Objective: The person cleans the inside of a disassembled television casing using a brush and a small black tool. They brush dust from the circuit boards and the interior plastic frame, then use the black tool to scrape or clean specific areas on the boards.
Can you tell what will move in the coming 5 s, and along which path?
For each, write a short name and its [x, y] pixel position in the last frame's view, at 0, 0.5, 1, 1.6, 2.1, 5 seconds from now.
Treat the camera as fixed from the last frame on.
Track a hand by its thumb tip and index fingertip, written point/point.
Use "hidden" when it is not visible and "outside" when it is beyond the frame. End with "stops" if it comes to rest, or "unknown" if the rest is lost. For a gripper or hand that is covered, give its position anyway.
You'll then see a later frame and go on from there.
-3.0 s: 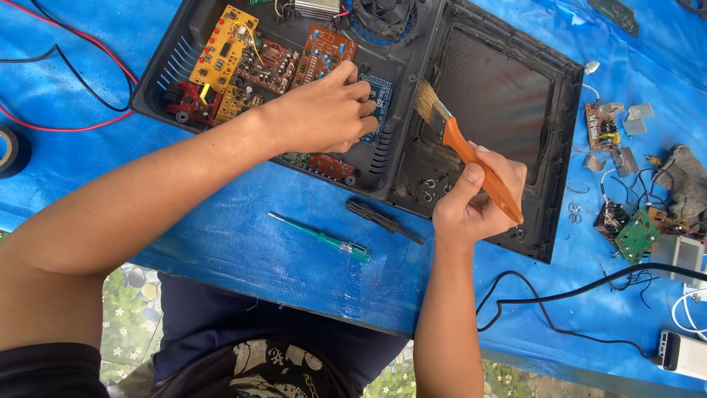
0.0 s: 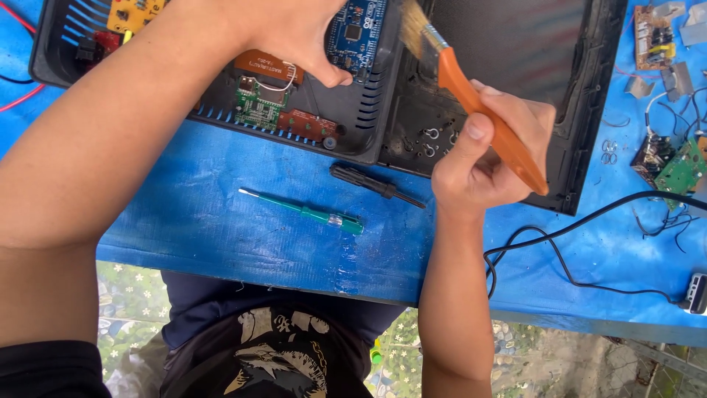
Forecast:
orange-handled paintbrush: [468, 97] [459, 91] [456, 94] [456, 103] [459, 97] [450, 97]

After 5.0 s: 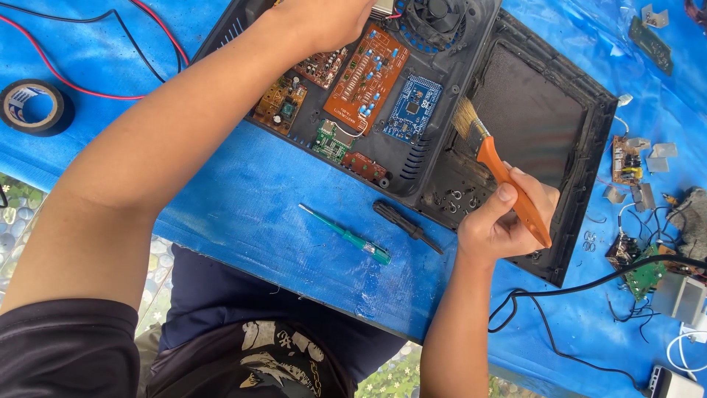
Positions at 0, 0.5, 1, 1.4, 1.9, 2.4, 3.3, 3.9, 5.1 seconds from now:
orange-handled paintbrush: [498, 168] [479, 159] [454, 149] [495, 164] [499, 167] [502, 167] [491, 164] [460, 155] [461, 134]
right hand: [513, 186]/[512, 175] [484, 172]/[487, 158] [461, 157]/[459, 150] [504, 181]/[508, 165] [509, 185]/[513, 170] [510, 184]/[512, 168] [499, 177]/[499, 163] [471, 157]/[468, 149] [459, 149]/[464, 136]

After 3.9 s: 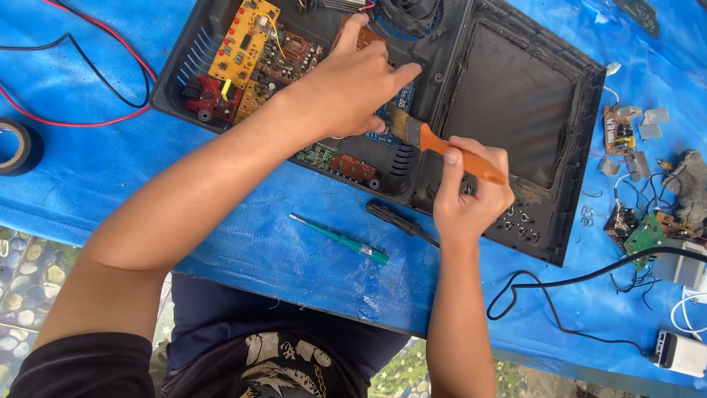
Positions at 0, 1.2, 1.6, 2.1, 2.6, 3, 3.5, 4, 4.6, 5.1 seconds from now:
orange-handled paintbrush: [444, 148] [443, 126] [432, 128] [426, 125] [432, 148] [441, 149] [437, 151] [440, 139] [438, 147] [437, 144]
left hand: [377, 126]/[416, 64] [372, 137]/[409, 49] [372, 139]/[408, 45] [373, 139]/[408, 42] [367, 137]/[399, 51] [364, 138]/[399, 51] [372, 138]/[404, 54] [372, 136]/[404, 56] stops
right hand: [456, 150]/[452, 141] [442, 143]/[447, 128] [431, 141]/[437, 127] [425, 140]/[430, 125] [438, 145]/[437, 141] [455, 150]/[449, 140] [448, 153]/[441, 144] [446, 148]/[444, 135] [445, 150]/[440, 143] [446, 150]/[444, 142]

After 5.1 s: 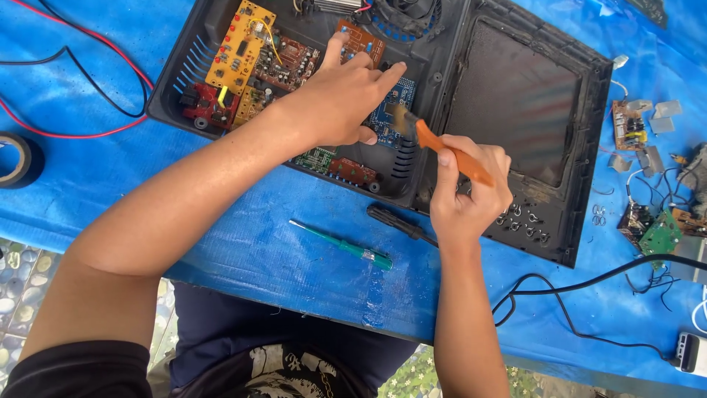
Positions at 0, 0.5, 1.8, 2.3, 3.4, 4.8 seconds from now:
orange-handled paintbrush: [437, 145] [438, 142] [440, 135] [451, 131] [461, 148] [513, 126]
left hand: [374, 139]/[402, 62] [372, 140]/[401, 62] [371, 139]/[397, 70] [367, 138]/[394, 69] [369, 142]/[387, 78] [371, 141]/[394, 69]
right hand: [447, 150]/[445, 142] [446, 148]/[443, 140] [454, 143]/[451, 131] [465, 133]/[464, 127] [481, 153]/[476, 146] [527, 160]/[536, 141]

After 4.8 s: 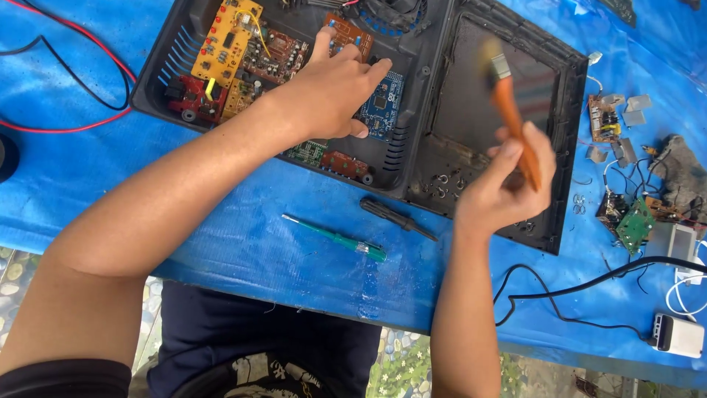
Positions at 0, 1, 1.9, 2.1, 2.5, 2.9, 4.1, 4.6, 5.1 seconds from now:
orange-handled paintbrush: [509, 111] [465, 78] stops
small black screwdriver: [399, 219] [393, 217] [417, 104] [415, 96] [409, 103] [409, 94] [408, 99] [416, 92] [405, 104]
left hand: [364, 133]/[386, 60] [365, 128]/[383, 63] [367, 133]/[385, 72] [368, 131]/[386, 71] [365, 135]/[377, 81] stops
right hand: [521, 145]/[530, 126] [382, 228]/[394, 205] [424, 96]/[441, 77] [426, 84]/[429, 66] [409, 80]/[446, 105] [412, 84]/[408, 73] [408, 93]/[419, 98] [411, 87]/[434, 88] [409, 115]/[414, 101]

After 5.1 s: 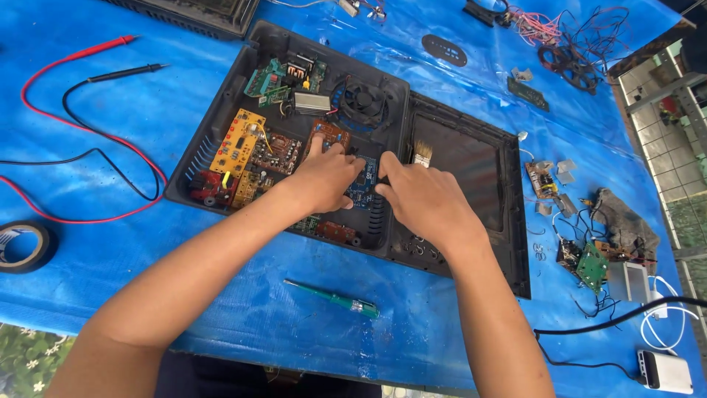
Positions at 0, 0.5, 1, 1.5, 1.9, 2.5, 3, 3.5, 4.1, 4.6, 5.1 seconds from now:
small black screwdriver: [382, 180] [390, 173] [395, 175] [394, 172] [392, 169] [390, 165] [383, 181] [388, 175] [390, 169] [387, 172] [377, 174]
right hand: [386, 188]/[389, 178] [385, 183]/[395, 162] [391, 177]/[403, 173] [381, 170]/[390, 170] [383, 166]/[394, 169] [386, 175]/[392, 170] [385, 188]/[386, 172] [387, 173]/[394, 171] [385, 169]/[393, 166] [387, 179]/[386, 172] [379, 173]/[381, 171]

